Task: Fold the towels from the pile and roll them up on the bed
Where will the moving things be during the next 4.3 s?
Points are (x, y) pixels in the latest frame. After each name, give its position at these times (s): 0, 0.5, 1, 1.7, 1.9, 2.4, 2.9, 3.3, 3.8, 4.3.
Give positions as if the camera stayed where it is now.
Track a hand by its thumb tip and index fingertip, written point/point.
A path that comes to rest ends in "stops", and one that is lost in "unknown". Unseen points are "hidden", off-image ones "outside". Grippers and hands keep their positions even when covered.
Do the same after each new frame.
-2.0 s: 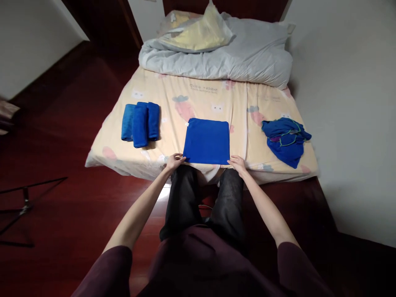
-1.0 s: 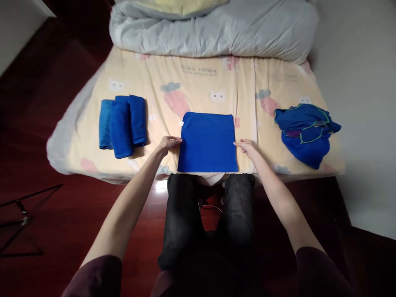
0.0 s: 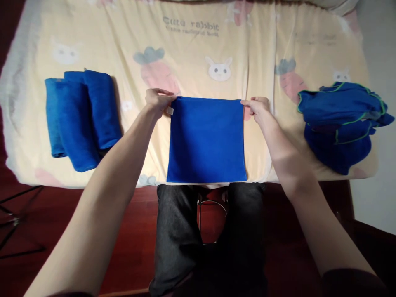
left hand: (177, 97)/(170, 95) (189, 96)/(183, 92) (200, 134)/(196, 117) (187, 168)/(178, 151) (184, 180)/(174, 163) (176, 190)/(176, 176) (173, 181)/(175, 168) (171, 187)/(178, 176) (167, 187)/(176, 179) (167, 184)/(175, 174)
right hand: (239, 102)/(249, 100) (234, 100)/(237, 96) (219, 136)/(221, 118) (223, 163)/(231, 146) (233, 171)/(240, 155) (246, 188)/(243, 178) (243, 184)/(241, 174) (244, 185)/(239, 178) (247, 185)/(237, 180) (246, 179)/(239, 173)

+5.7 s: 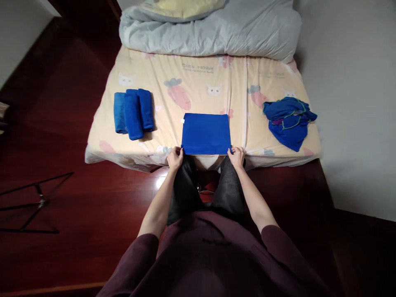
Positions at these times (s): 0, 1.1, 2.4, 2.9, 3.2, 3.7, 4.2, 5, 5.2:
left hand: (182, 148)/(182, 150) (186, 150)/(189, 145) (182, 148)/(182, 148) (182, 149)/(182, 149) (183, 149)/(182, 149) (183, 149)/(183, 146) (189, 153)/(187, 146) (182, 152)/(186, 145) (181, 151)/(184, 146)
right hand: (230, 149)/(230, 153) (229, 150)/(225, 147) (229, 147)/(229, 150) (229, 148)/(229, 149) (230, 147)/(229, 149) (230, 148)/(228, 148) stops

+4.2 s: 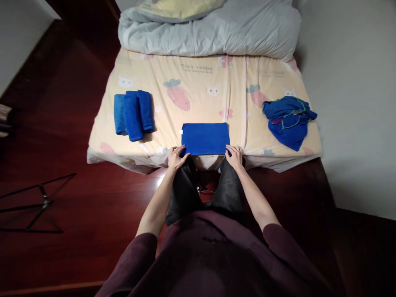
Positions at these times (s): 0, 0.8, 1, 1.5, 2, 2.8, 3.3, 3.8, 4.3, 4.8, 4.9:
small square blue towel: (205, 139) (206, 138) (206, 139) (205, 143) (205, 143) (204, 142) (205, 143) (206, 147) stops
left hand: (189, 153)/(186, 147) (182, 153)/(185, 146) (181, 152)/(184, 147) (180, 148)/(179, 146) (180, 149)/(180, 146) (189, 153)/(190, 146) (184, 154)/(189, 146) (183, 149)/(183, 145) (181, 146)/(182, 142) stops

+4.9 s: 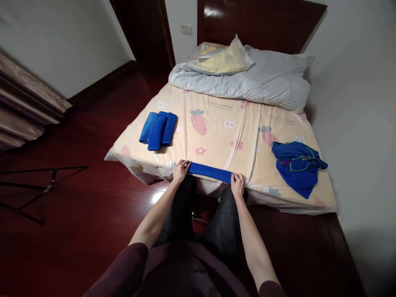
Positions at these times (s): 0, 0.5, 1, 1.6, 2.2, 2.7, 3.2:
small square blue towel: (210, 172) (210, 172) (212, 170) (202, 155) (176, 132) stops
left hand: (190, 164)/(189, 161) (204, 170)/(203, 174) (198, 155)/(196, 158) (200, 153)/(196, 143) (180, 152)/(176, 145) stops
right hand: (234, 174)/(231, 173) (234, 175)/(231, 173) (233, 179)/(233, 174) (197, 156)/(201, 147) (153, 125)/(166, 123) stops

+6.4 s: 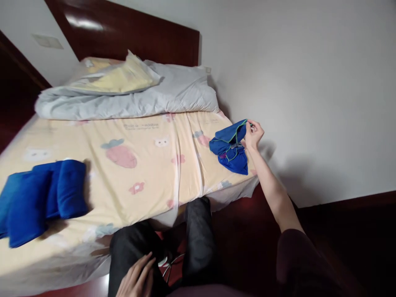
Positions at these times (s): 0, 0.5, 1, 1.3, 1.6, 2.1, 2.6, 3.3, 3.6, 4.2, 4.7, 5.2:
large blue towel with green trim: (229, 136) (186, 229) (112, 279) outside outside outside outside outside outside outside outside outside
left hand: (149, 271)/(160, 252) (194, 219)/(180, 192) (98, 251)/(94, 253) (51, 278)/(50, 280) outside outside/(106, 288) outside outside outside unknown
right hand: (248, 122)/(245, 121) (181, 206)/(180, 194) (156, 236)/(152, 230) (122, 269)/(125, 250) (114, 256)/(120, 254) outside outside outside outside outside (198, 245)/(206, 239) (229, 212)/(233, 202)

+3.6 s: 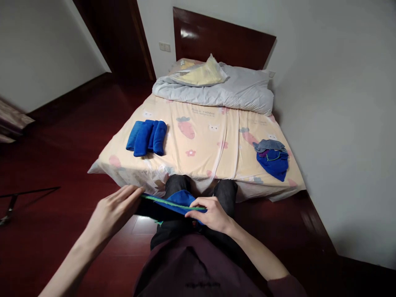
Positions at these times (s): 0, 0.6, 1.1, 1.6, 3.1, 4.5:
large blue towel with green trim: (173, 207) (139, 206) (167, 196) (188, 185) (222, 122) (210, 149)
right hand: (184, 216)/(188, 213) (202, 236)/(201, 234) (229, 203)/(236, 204) (266, 185)/(270, 185) (288, 116)/(291, 113) (245, 174)/(242, 172)

